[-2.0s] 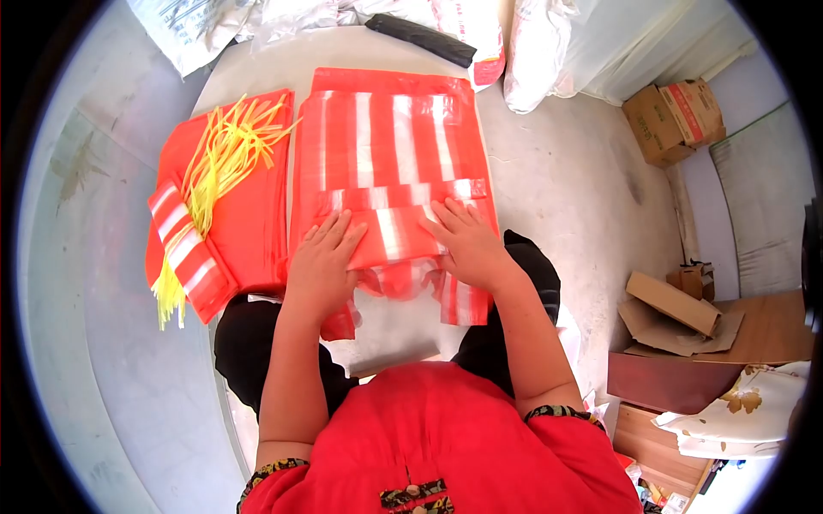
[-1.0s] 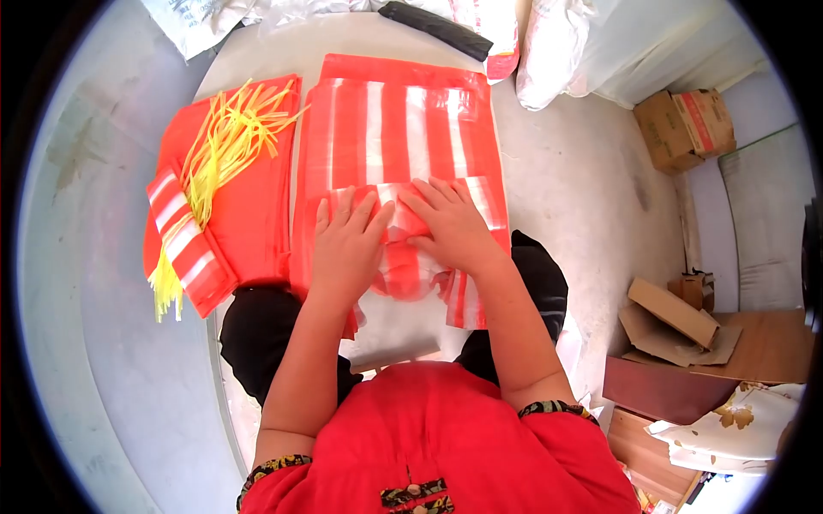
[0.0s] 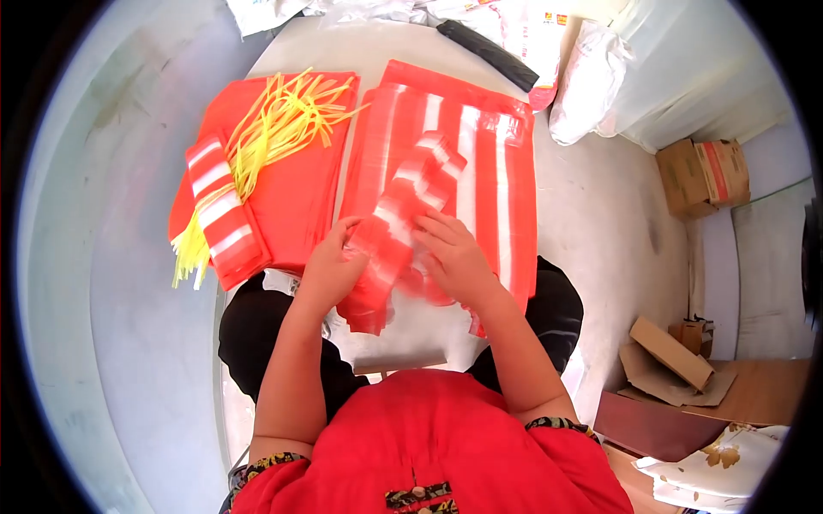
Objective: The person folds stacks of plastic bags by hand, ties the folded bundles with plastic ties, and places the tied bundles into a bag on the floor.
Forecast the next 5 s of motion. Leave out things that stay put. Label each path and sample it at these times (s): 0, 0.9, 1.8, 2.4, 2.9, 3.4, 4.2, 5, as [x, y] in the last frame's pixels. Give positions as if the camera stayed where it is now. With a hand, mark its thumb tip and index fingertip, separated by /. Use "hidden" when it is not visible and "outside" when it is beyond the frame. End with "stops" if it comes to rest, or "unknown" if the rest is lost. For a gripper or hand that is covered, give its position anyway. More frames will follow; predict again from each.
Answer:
folded bundle of red-and-white striped plastic bags: [401, 216] [398, 195] [397, 199] [398, 206] [387, 204] [374, 197] [382, 188] [389, 184]
left hand: [365, 254]/[358, 222] [369, 250]/[381, 208] [376, 257]/[387, 221] [371, 262]/[383, 226] [352, 246]/[359, 212] [354, 255]/[355, 218] [311, 246]/[288, 203] [248, 177]/[245, 176]
right hand: [425, 256]/[418, 236] [398, 239]/[398, 230] [380, 253]/[381, 205] [413, 180]/[428, 145] [399, 224]/[419, 174] [373, 215]/[406, 158] [374, 207]/[407, 161] [374, 204]/[419, 154]

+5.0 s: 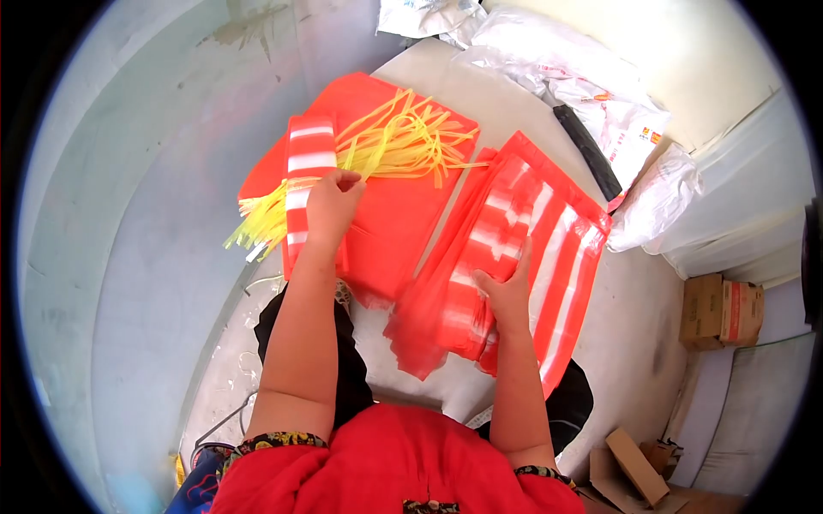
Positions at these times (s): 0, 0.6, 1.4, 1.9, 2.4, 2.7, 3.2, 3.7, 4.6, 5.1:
folded bundle of red-and-white striped plastic bags: [491, 254] [497, 264] [498, 261] [485, 261] [484, 260] [482, 262] [473, 260] [479, 251] [483, 261] [482, 263]
yellow plastic tie: [358, 177] [458, 198] [474, 222] [454, 232] [524, 278] [531, 264] [498, 237] [472, 247] [489, 258] [487, 249]
left hand: [360, 184]/[354, 179] [455, 219]/[464, 221] [485, 261]/[483, 245] [468, 256]/[464, 238] [465, 258]/[459, 236] [466, 261]/[457, 245] [454, 230]/[448, 238] [474, 249]/[480, 237] [478, 254]/[481, 248] [463, 233]/[465, 228]
right hand: [475, 268]/[524, 238] [507, 266]/[516, 249] [502, 265]/[529, 246] [520, 285]/[525, 269] [546, 275]/[531, 280] [567, 254]/[561, 235] [491, 249]/[492, 228] [466, 249]/[465, 235] [493, 262]/[493, 254] [507, 256]/[502, 251]

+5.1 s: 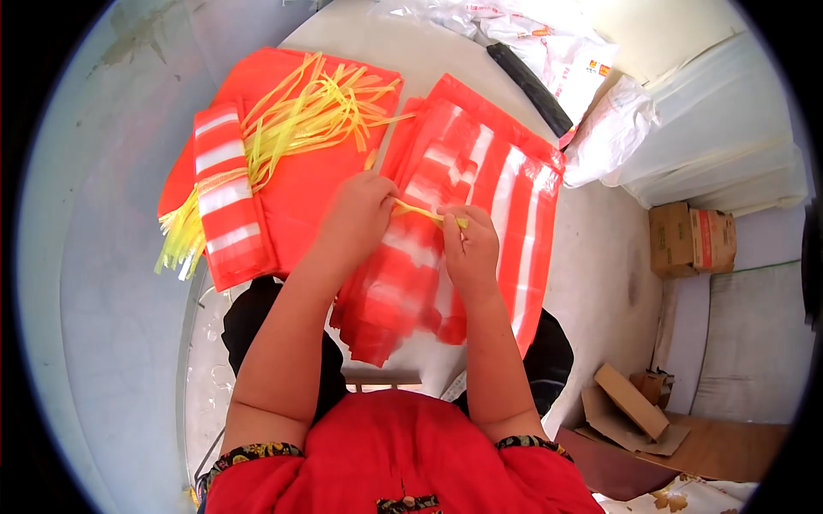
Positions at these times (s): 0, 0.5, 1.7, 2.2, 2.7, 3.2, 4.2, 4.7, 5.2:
folded bundle of red-and-white striped plastic bags: [419, 229] [416, 231] [420, 231] [418, 229] [420, 231] [419, 232] [418, 230] [427, 216] [439, 232]
yellow plastic tie: [422, 212] [421, 220] [436, 213] [422, 211] [421, 219] [418, 220] [413, 195] [428, 206] [440, 224]
left hand: [391, 199]/[393, 192] [384, 205]/[373, 204] [414, 218]/[417, 207] [411, 216]/[404, 216] [409, 217]/[406, 219] [411, 209]/[407, 211] [389, 196]/[406, 212] [413, 227]/[422, 211] [435, 217]/[438, 216]
right hand: [447, 216]/[442, 211] [454, 227]/[451, 222] [423, 215]/[424, 208] [424, 223]/[424, 200] [425, 226]/[422, 207] [428, 234]/[423, 223] [470, 244]/[488, 192] [444, 243]/[458, 212] [465, 230]/[454, 227]

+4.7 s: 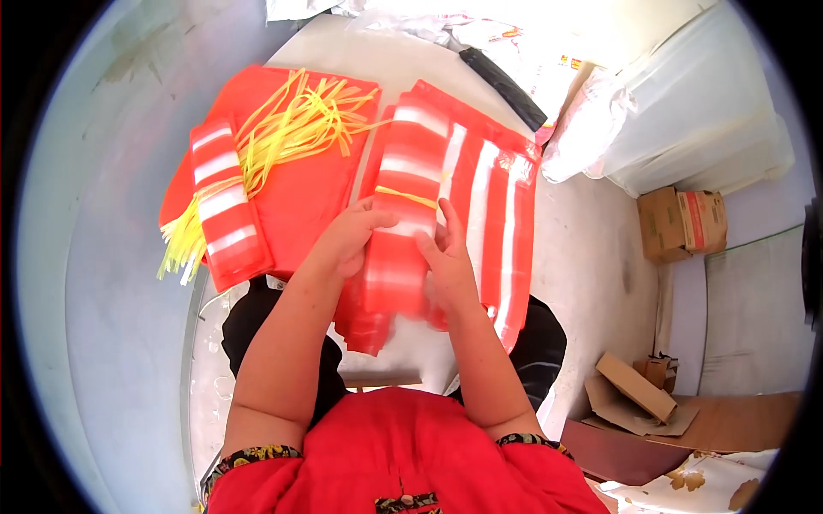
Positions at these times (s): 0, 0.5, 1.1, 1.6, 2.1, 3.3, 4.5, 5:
folded bundle of red-and-white striped plastic bags: [406, 206] [418, 219] [419, 216] [392, 228] [413, 221] [575, 409] [505, 411] [500, 410]
yellow plastic tie: [406, 197] [418, 212] [420, 205] [392, 211] [417, 209] [581, 401] [504, 412] [499, 412]
left hand: [393, 215]/[402, 202] [413, 205]/[417, 206] [403, 236]/[396, 202] [370, 257]/[370, 205] [378, 250]/[398, 209] [413, 240]/[422, 205] unknown
right hand: [423, 228]/[435, 202] [442, 215]/[432, 214] [448, 212]/[462, 193] [392, 217]/[401, 183] [481, 192]/[483, 180] [571, 422]/[583, 406] [494, 430]/[504, 420] [484, 432]/[491, 424]

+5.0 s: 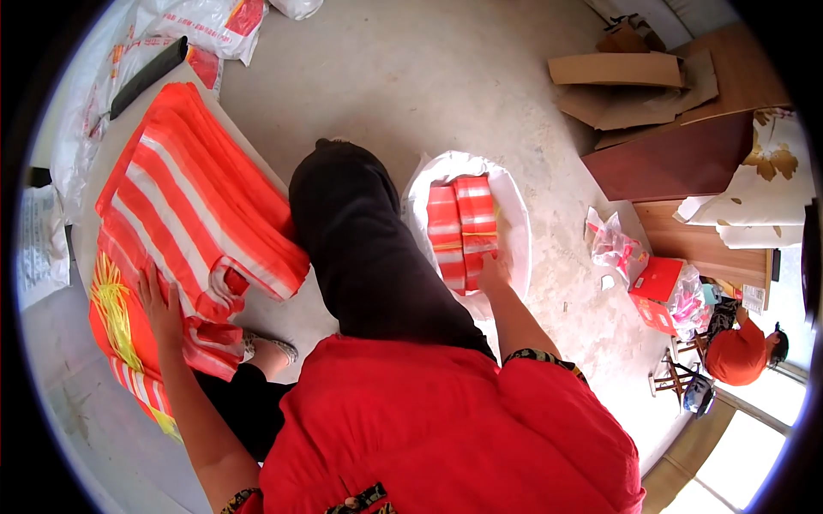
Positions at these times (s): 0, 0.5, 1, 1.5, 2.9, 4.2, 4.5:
right hand: [484, 267]/[487, 251] [472, 278]/[486, 267] [479, 259]/[483, 236] [468, 248]/[475, 224] [189, 252]/[170, 229] [190, 202]/[175, 170] [200, 217]/[179, 196]

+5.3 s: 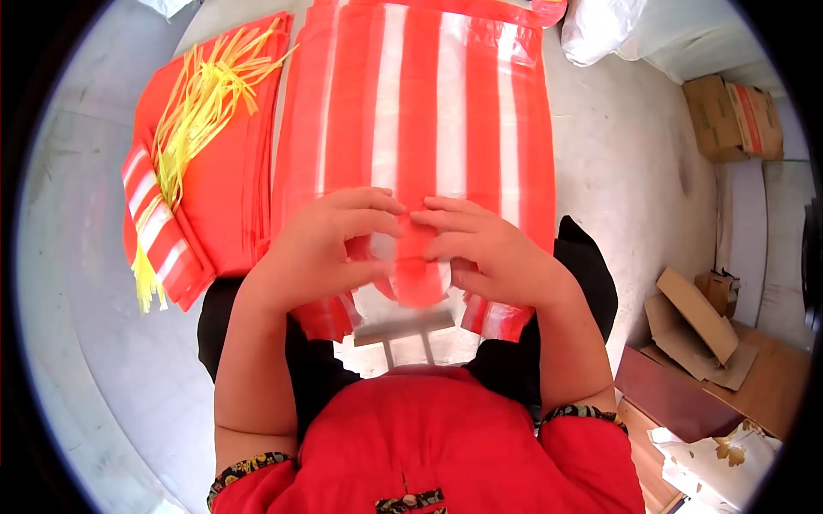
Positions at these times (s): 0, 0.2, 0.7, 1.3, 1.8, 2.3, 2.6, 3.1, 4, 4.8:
flat stack of red-and-white striped plastic bags: [417, 139] [416, 141] [419, 142] [411, 150] [412, 153] [407, 153] [404, 156] [412, 145] stops
left hand: [380, 262]/[399, 231] [393, 262]/[402, 236] [393, 244]/[399, 238] [238, 177]/[270, 160] [262, 187]/[278, 168] [291, 274]/[309, 236] [295, 273]/[329, 242] [326, 225]/[362, 205] [389, 255]/[405, 226] [394, 254]/[418, 241]
right hand: [460, 266]/[431, 256] [462, 257]/[431, 239] [420, 257]/[409, 214] [432, 216]/[423, 196] [438, 205]/[426, 190] [442, 222]/[420, 223] [400, 279]/[382, 259] [396, 235]/[369, 225] [429, 225]/[423, 203] [462, 259]/[449, 251]

